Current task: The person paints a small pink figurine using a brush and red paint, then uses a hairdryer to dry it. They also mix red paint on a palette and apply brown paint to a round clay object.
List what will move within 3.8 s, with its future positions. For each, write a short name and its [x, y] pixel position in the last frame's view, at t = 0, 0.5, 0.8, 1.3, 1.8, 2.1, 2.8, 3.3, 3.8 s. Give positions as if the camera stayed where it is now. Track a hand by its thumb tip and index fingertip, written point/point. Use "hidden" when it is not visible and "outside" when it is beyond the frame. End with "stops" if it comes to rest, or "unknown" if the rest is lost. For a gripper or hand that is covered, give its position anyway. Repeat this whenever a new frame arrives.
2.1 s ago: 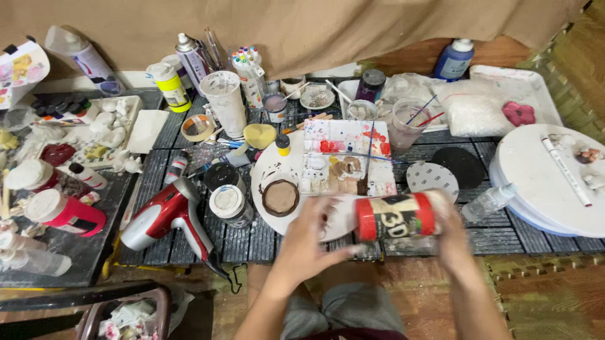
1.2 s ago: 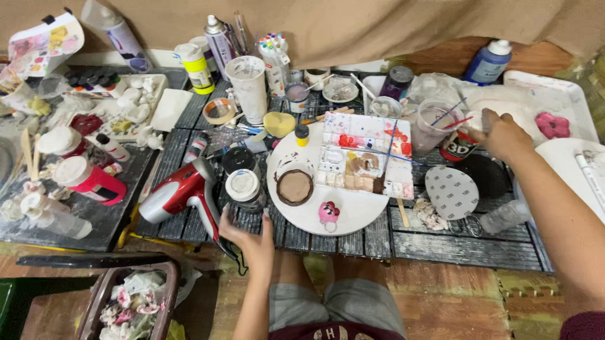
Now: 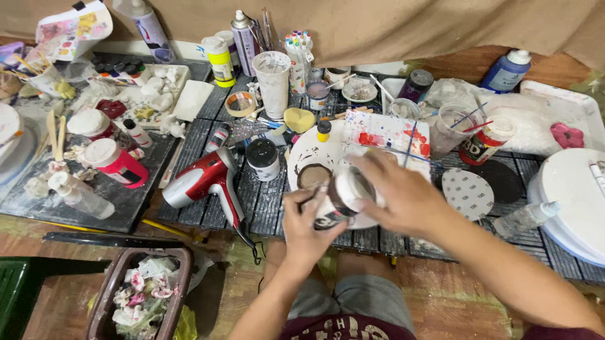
dark paint jar with white lid: [340, 198] [265, 197] [257, 193] [254, 182] [259, 155] stops
white paint jar: [265, 164] [265, 164] [265, 164] [254, 139] [306, 214] [325, 212] [343, 215] [333, 210] [304, 206]
black jar lid: [261, 152] [261, 152] [261, 152] [264, 129] [339, 204] [359, 209] [380, 218] [397, 223] [424, 233]
left hand: [346, 222]/[322, 192] [287, 210]/[252, 196] [276, 202]/[241, 195] [272, 194]/[239, 183] [277, 221]/[261, 193] [314, 214]/[302, 185] [320, 213]/[314, 188] [295, 207]/[310, 186] [268, 203]/[291, 190]
right hand: [362, 205]/[351, 159] [348, 197]/[348, 167] [298, 180]/[287, 151] [262, 151]/[258, 113] [335, 206]/[352, 180] [363, 206]/[351, 185] [361, 232]/[375, 184] [375, 253]/[405, 207] [413, 249]/[455, 218]

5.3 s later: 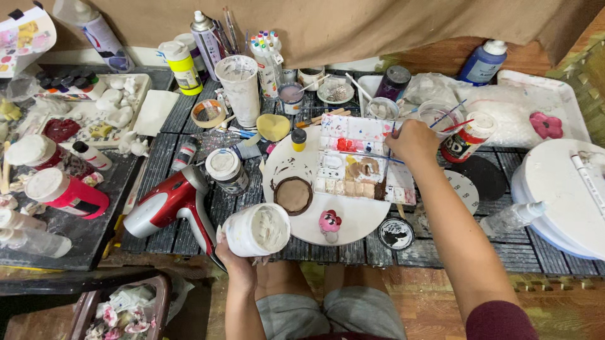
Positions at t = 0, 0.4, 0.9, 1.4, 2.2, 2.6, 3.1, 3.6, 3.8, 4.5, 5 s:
white paint jar: [256, 230] [262, 231] [269, 231] [263, 228] [263, 231] [267, 233] [278, 227] [276, 229] [277, 230] [282, 229] [285, 230]
light blue paintbrush: [380, 157] [380, 157] [380, 157] [380, 157] [383, 193] [411, 159] [443, 121] [445, 116] [444, 116] [455, 94] [446, 117]
dark blue-purple paintbrush: [389, 157] [394, 151] [453, 118] [441, 121] [425, 111] stops
left hand: [221, 231]/[247, 214] [227, 231]/[251, 217] [232, 230]/[263, 220] [230, 229]/[251, 216] [227, 232]/[247, 216] [235, 234]/[260, 220] [243, 229]/[268, 209] [244, 232]/[264, 211] [244, 232]/[267, 213] [250, 232]/[272, 213] [252, 232]/[272, 215]
right hand: [388, 141]/[398, 139] [396, 132]/[404, 132] [455, 114]/[470, 113] [448, 119]/[455, 117] [404, 238]/[393, 214] [505, 179]/[498, 181] [455, 120]/[458, 116] [457, 121]/[454, 117] [456, 113]/[458, 110] [477, 82]/[487, 81] [450, 118]/[453, 114]

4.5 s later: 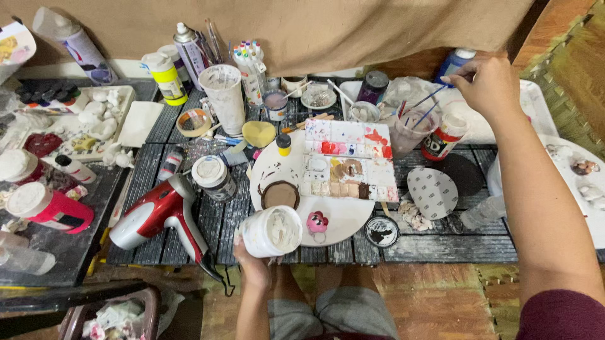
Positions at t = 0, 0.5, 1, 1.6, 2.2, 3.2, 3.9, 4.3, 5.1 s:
white paint jar: [270, 232] [274, 234] [256, 227] [238, 232] stops
light blue paintbrush: [430, 95] [424, 117] [424, 116] [430, 121] hidden [420, 248] [416, 250] [416, 243] [412, 245]
left hand: [239, 236]/[260, 217] [240, 237]/[261, 219] [233, 252]/[246, 224] [259, 242]/[216, 236] [262, 244]/[202, 245] [392, 233]/[398, 204] [415, 250]/[410, 209] stops
right hand: [447, 83]/[457, 82] [427, 118]/[430, 114] [427, 119]/[428, 116] [433, 122]/[434, 118] [480, 150]/[485, 155] [438, 280]/[437, 270] [427, 271]/[425, 259] [425, 263]/[423, 257] [426, 267]/[419, 264]

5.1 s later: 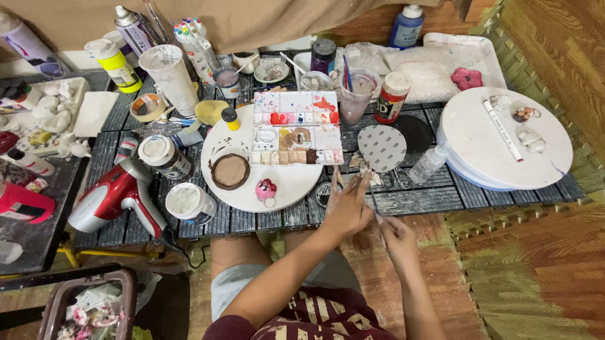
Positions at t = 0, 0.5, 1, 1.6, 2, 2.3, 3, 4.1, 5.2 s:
white paint jar: [189, 203] [189, 203] [189, 203] [189, 203] [189, 203] [189, 203] [191, 206] [209, 216] [184, 210]
light blue paintbrush: [374, 205] [402, 208] [385, 201] [374, 205] [403, 216] [423, 191] [369, 160] [236, 220] [351, 180]
left hand: [369, 202]/[366, 169] [365, 203]/[361, 168] [365, 199]/[354, 166] [367, 201]/[360, 165] [352, 213]/[349, 175] [237, 216]/[229, 199] [211, 214]/[172, 200] [231, 225]/[178, 210] [212, 214]/[154, 201]
right hand: [383, 222]/[379, 221] [411, 229]/[411, 225] [390, 213]/[391, 216] [381, 222]/[381, 236] [415, 233]/[404, 242] [429, 219]/[426, 212] [390, 166]/[390, 168] [253, 229]/[247, 222] [360, 178]/[358, 179]

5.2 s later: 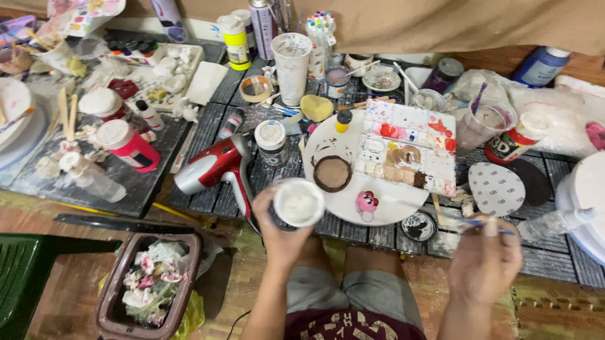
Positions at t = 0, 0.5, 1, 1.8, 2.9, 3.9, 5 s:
white paint jar: [296, 205] [279, 187] [277, 181] stops
light blue paintbrush: [477, 224] [475, 152] [439, 126] [431, 126] [427, 112] stops
left hand: [316, 215]/[274, 190] [299, 194]/[261, 182] [300, 191]/[254, 186] [289, 206]/[273, 206] [328, 194]/[310, 174] stops
right hand: [491, 226]/[488, 226] [502, 153]/[503, 162] [452, 124]/[457, 124] [440, 124]/[442, 122] [436, 109]/[439, 108] [435, 108]/[440, 108] [433, 105]/[436, 105]

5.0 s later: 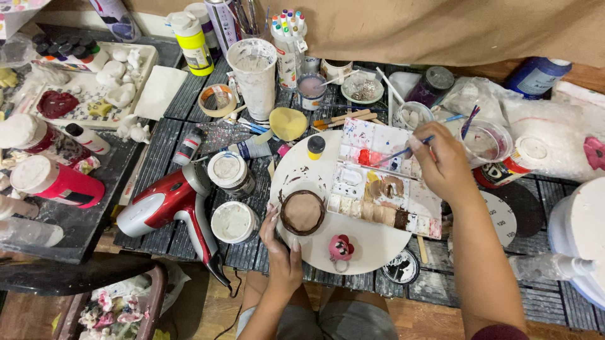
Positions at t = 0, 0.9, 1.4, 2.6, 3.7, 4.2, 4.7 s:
light blue paintbrush: [405, 151] [413, 141] [415, 141] [413, 142] [410, 143] [451, 157] [479, 141]
right hand: [412, 142]/[416, 141] [417, 135]/[419, 137] [425, 133]/[425, 131] [421, 136]/[422, 135] [420, 140]/[422, 139] [472, 154]/[472, 155] [482, 143]/[491, 138]

